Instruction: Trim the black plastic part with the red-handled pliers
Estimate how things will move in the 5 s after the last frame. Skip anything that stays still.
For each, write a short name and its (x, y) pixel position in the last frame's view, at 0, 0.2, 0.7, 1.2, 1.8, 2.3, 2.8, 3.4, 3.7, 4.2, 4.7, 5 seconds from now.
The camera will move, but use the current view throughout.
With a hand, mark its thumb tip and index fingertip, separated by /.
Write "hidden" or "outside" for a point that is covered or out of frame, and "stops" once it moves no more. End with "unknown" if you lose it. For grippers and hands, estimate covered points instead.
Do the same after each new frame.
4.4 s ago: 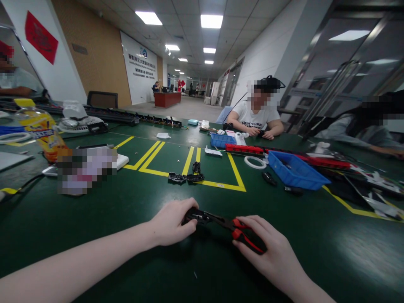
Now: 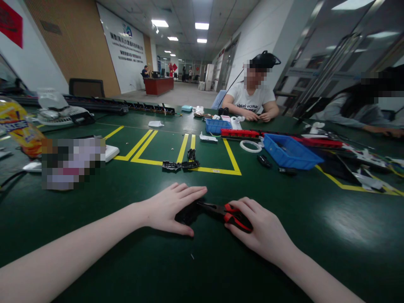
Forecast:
red-handled pliers: (226, 213) (226, 213) (227, 211) (226, 211) (242, 228) (246, 226) (228, 211) (227, 214) (226, 214) (228, 214) (244, 206) (240, 209)
black plastic part: (189, 213) (190, 213) (190, 213) (190, 213) (193, 212) (196, 211) (199, 212) (204, 214) (207, 216) (209, 217) (210, 220) (205, 214)
left hand: (192, 234)/(209, 189) (193, 231)/(209, 193) (193, 231)/(208, 191) (195, 233)/(207, 189) (226, 244)/(244, 220) (243, 230)/(251, 217) (208, 217)/(222, 206) (189, 246)/(205, 189) (205, 243)/(206, 181) (195, 211)/(205, 179) (219, 239)/(208, 183) (212, 227)/(206, 179)
right hand: (231, 223)/(229, 206) (230, 222)/(228, 206) (230, 220)/(229, 204) (229, 219)/(227, 203) (230, 221)/(227, 206) (238, 222)/(229, 209) (231, 217)/(229, 201) (232, 222)/(229, 203) (230, 222)/(227, 203) (232, 222)/(230, 202) (247, 216)/(245, 194) (244, 219)/(241, 197)

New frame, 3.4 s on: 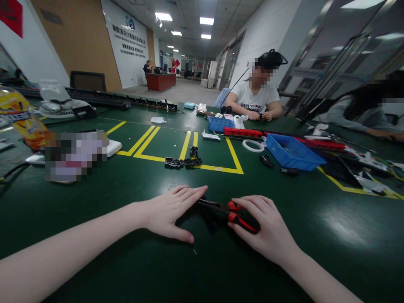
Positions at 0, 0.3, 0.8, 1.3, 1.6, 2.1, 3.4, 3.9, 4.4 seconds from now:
red-handled pliers: (230, 212) (228, 212) (231, 212) (246, 205) (242, 208) (235, 207) stops
black plastic part: (206, 211) (209, 213) (211, 215) (212, 218) (207, 212) (201, 210) stops
left hand: (191, 242)/(208, 187) (207, 239)/(209, 179) (198, 208)/(208, 177) (221, 236)/(212, 181) (214, 224)/(209, 177) (207, 224)/(213, 183) (202, 227)/(212, 192) stops
right hand: (234, 220)/(232, 201) (232, 220)/(230, 202) (234, 220)/(233, 200) (249, 214)/(248, 193) (246, 217)/(244, 195) (239, 216)/(237, 197) (237, 217)/(235, 201) stops

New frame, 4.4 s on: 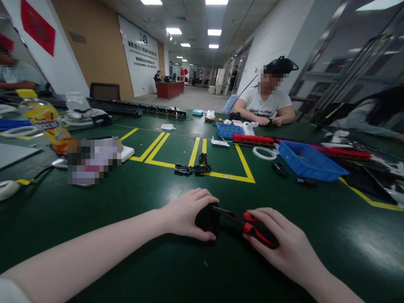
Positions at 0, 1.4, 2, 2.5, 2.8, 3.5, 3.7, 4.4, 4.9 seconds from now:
left hand: (212, 240)/(220, 202) (213, 244)/(221, 205) (211, 252)/(221, 214) (213, 251)/(223, 207) (213, 248)/(224, 205) (213, 248)/(223, 206) (213, 249)/(221, 207) (214, 247)/(223, 205) (214, 247)/(220, 212)

